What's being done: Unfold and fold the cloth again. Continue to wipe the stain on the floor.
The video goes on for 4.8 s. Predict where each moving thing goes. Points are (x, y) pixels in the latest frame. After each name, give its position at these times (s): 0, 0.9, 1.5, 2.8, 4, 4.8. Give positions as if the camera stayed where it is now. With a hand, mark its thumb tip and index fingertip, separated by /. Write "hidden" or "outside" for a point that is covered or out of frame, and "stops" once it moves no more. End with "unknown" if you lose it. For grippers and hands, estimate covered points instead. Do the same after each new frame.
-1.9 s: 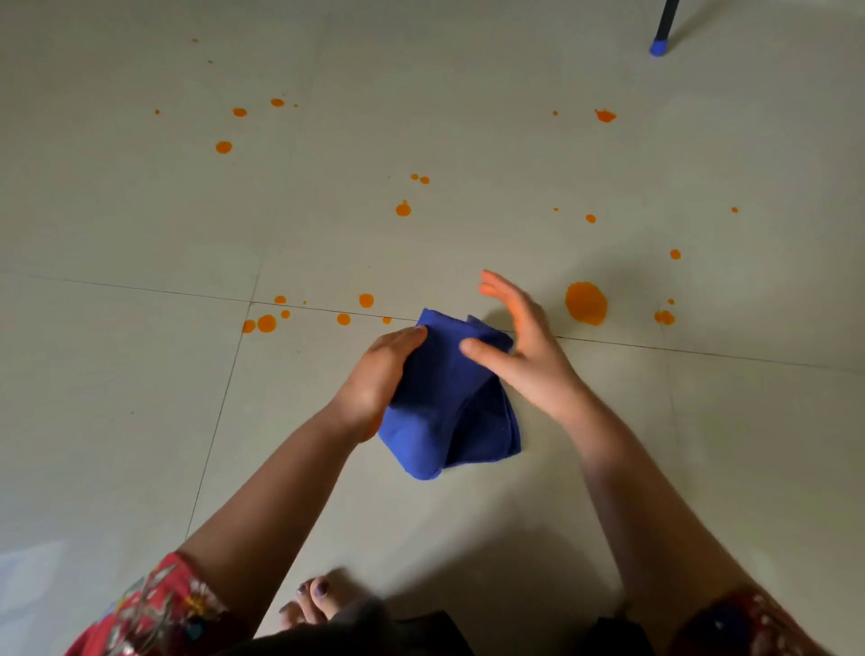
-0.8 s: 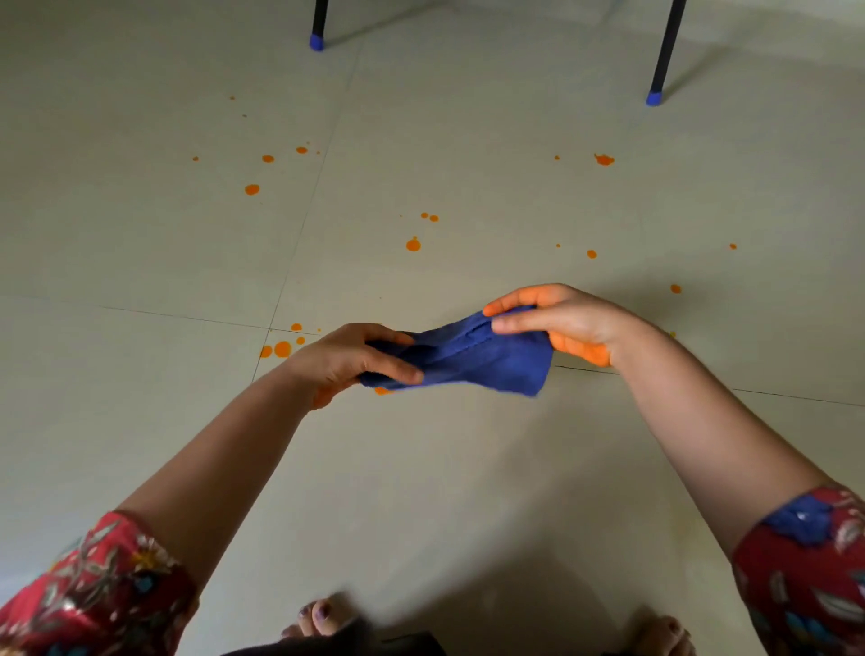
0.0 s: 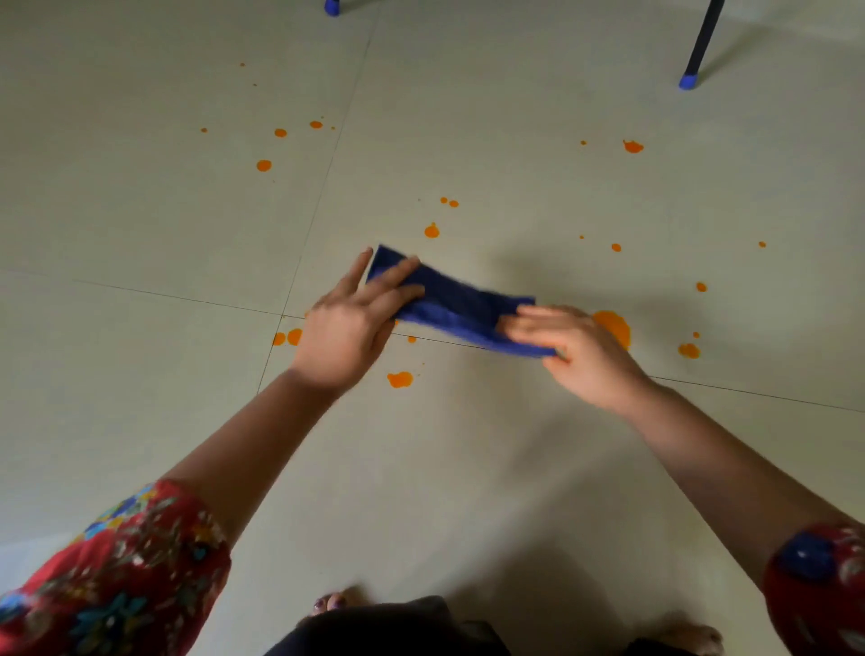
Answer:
blue cloth: (457, 310) (449, 348) (410, 362) (283, 424) (302, 309) (369, 392)
left hand: (384, 310)/(413, 289) (253, 377)/(240, 340) (249, 375)/(238, 339) (117, 453)/(90, 417) (211, 339)/(174, 311) (217, 341)/(194, 307)
right hand: (553, 354)/(501, 333) (423, 340)/(439, 294) (387, 369)/(364, 336) (258, 446)/(215, 434) (273, 313)/(256, 284) (342, 386)/(351, 344)

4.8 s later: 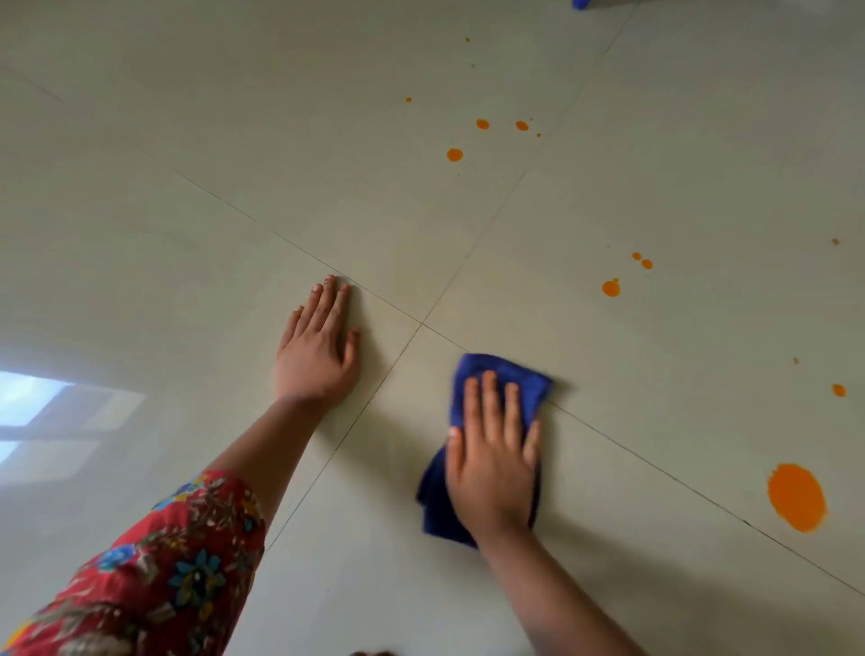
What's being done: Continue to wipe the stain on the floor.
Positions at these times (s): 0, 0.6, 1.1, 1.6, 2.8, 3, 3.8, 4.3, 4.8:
blue cloth: (485, 449) (525, 403) (498, 325) (516, 239) (443, 166) (438, 184) (456, 128) (436, 118) (435, 105)
left hand: (353, 329)/(343, 285) (446, 336)/(436, 294) (399, 242)/(383, 202) (379, 169)/(348, 137) (377, 173)/(350, 146) (377, 172)/(350, 146) (400, 139)/(384, 117) stops
right hand: (459, 429)/(482, 385) (493, 388)/(494, 343) (471, 309)/(472, 273) (497, 218)/(508, 191) (421, 155)/(414, 133) (415, 172)/(413, 151) (439, 114)/(444, 92) (418, 107)/(414, 88) (411, 93)/(411, 72)

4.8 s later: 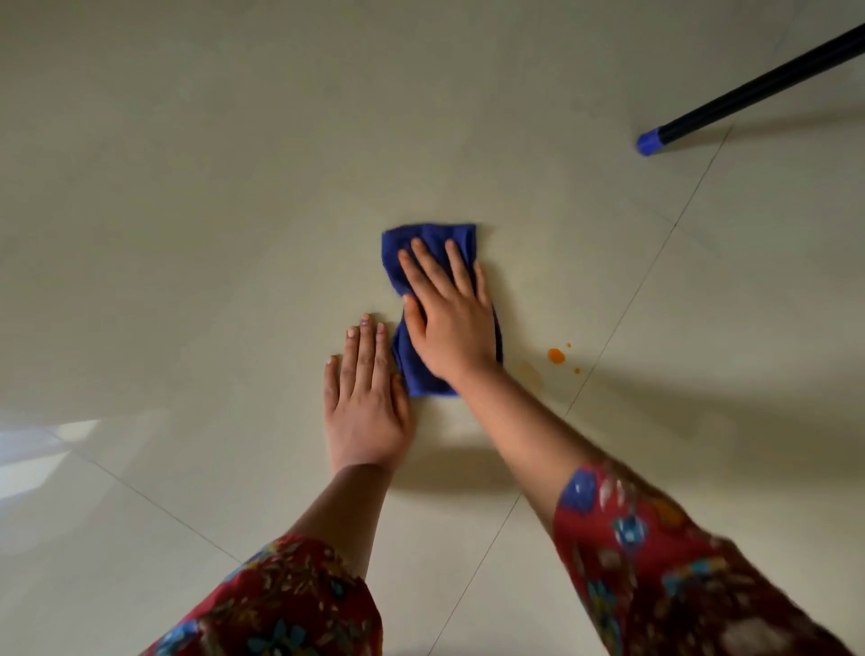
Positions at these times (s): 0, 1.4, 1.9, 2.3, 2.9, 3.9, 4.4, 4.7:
blue cloth: (441, 310) (550, 457) (555, 407) (491, 365) (421, 284) (503, 507) (526, 472) (519, 457)
left hand: (388, 375)/(373, 330) (388, 378)/(373, 328) (389, 380)/(372, 330) (389, 378)/(373, 329) (389, 378)/(373, 333) (394, 379)/(375, 326) (399, 407)/(389, 355) (434, 597)/(426, 535)
right hand: (409, 296)/(409, 256) (539, 436)/(542, 391) (536, 389)/(543, 348) (469, 352)/(464, 310) (399, 280)/(385, 240) (467, 494)/(472, 440) (502, 453)/(520, 407) (492, 447)/(498, 395)

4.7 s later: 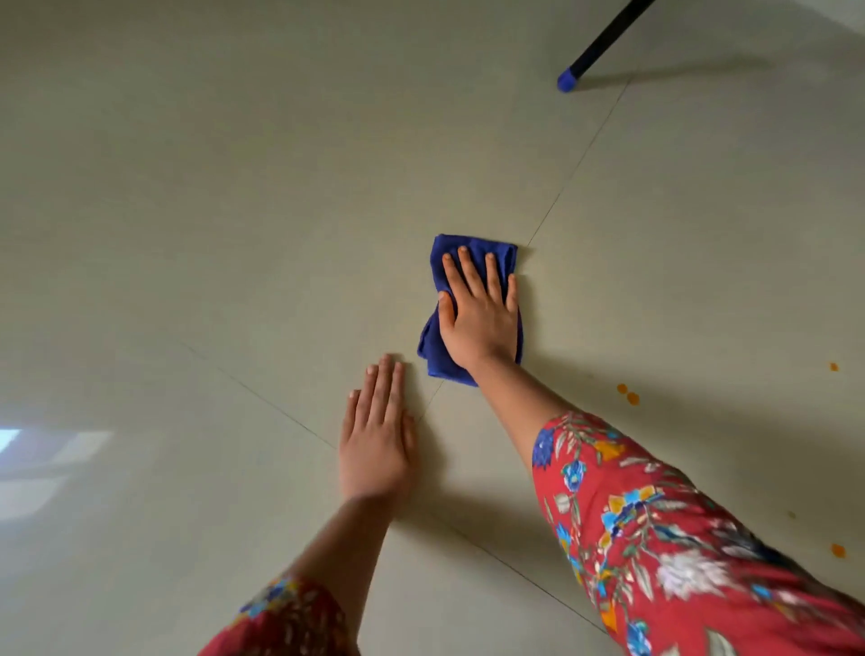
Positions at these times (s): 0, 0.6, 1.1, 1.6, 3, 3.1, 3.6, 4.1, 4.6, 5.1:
blue cloth: (473, 310) (507, 408) (556, 450) (608, 495) (576, 501) (626, 529) (643, 523) (668, 513) (656, 553) outside
left hand: (400, 414)/(392, 366) (402, 413)/(394, 366) (420, 426)/(424, 387) (511, 460)/(498, 408) (520, 464)/(500, 410) (528, 473)/(501, 411) (524, 450)/(490, 379) (504, 485)/(475, 423) (535, 537)/(514, 465) (591, 546)/(587, 493)
right hand: (447, 294)/(453, 261) (482, 394)/(482, 357) (530, 435)/(527, 392) (580, 480)/(571, 436) (549, 485)/(537, 438) (592, 519)/(576, 473) (616, 502)/(608, 457) (641, 493)/(640, 446) (621, 529)/(633, 481) outside/(579, 600)

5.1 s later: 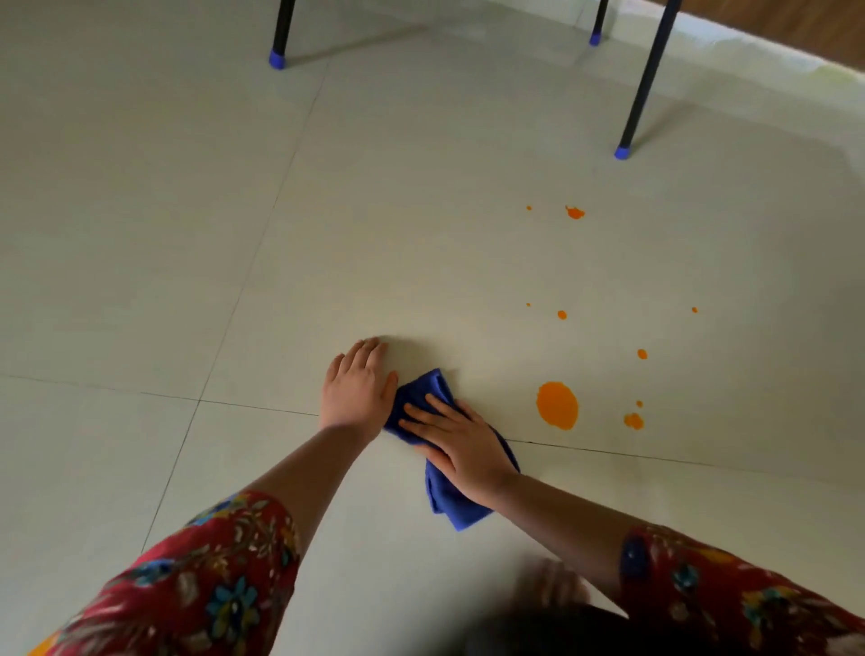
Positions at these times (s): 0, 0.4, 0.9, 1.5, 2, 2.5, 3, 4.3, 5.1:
blue cloth: (450, 448) (573, 403) (744, 471) (661, 454) (683, 461) (664, 441) (615, 397) (666, 399) (610, 401)
left hand: (390, 371)/(380, 340) (456, 357)/(447, 336) (582, 435)/(581, 400) (549, 421)/(553, 351) (524, 413)/(551, 342) (507, 408)/(527, 340) (512, 365)/(527, 307) (524, 420)/(523, 377) (485, 447)/(475, 384)
right hand: (419, 442)/(401, 418) (621, 384)/(590, 367) (760, 481)/(762, 431) (648, 454)/(659, 437) (669, 460)/(671, 422) (642, 422)/(654, 391) (598, 395)/(589, 363) (674, 400)/(668, 374) (584, 415)/(573, 378)

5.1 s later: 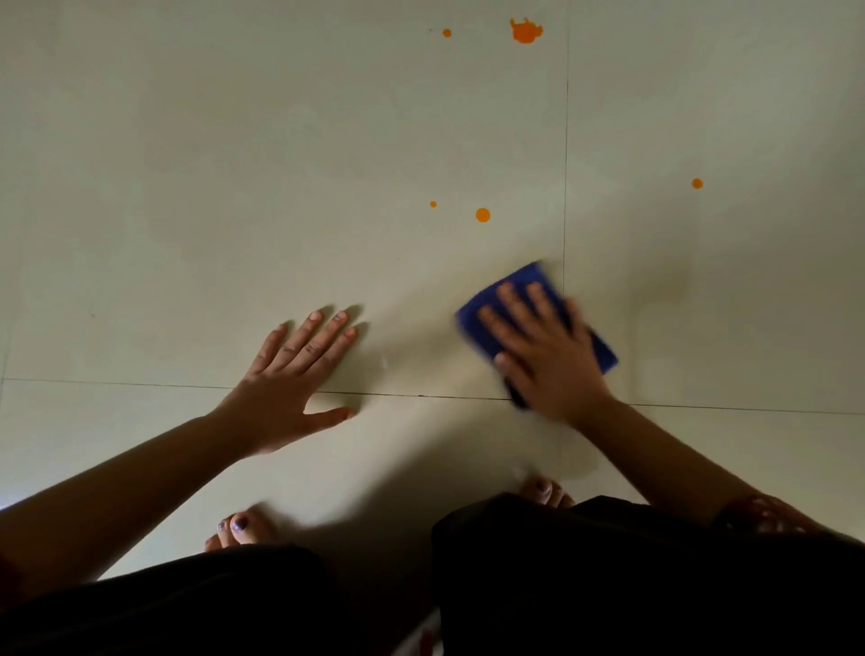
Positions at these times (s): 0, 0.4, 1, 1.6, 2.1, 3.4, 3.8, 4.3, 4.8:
blue cloth: (535, 335) (517, 291) (528, 343) (425, 310) (439, 275) (602, 245) (677, 181) (651, 156) (621, 156)
left hand: (353, 411)/(349, 329) (344, 412)/(338, 337) (306, 407)/(291, 333) (327, 335)/(310, 267) (343, 304)/(324, 218) (528, 160)/(532, 108) (534, 162)/(540, 107) (532, 160)/(542, 109) (567, 131)/(569, 121)
right hand: (500, 355)/(490, 306) (480, 301)/(478, 257) (489, 352)/(495, 301) (395, 331)/(373, 288) (411, 296)/(393, 252) (569, 250)/(572, 207) (646, 167)/(668, 136) (613, 142)/(640, 108) (679, 146)/(642, 121)

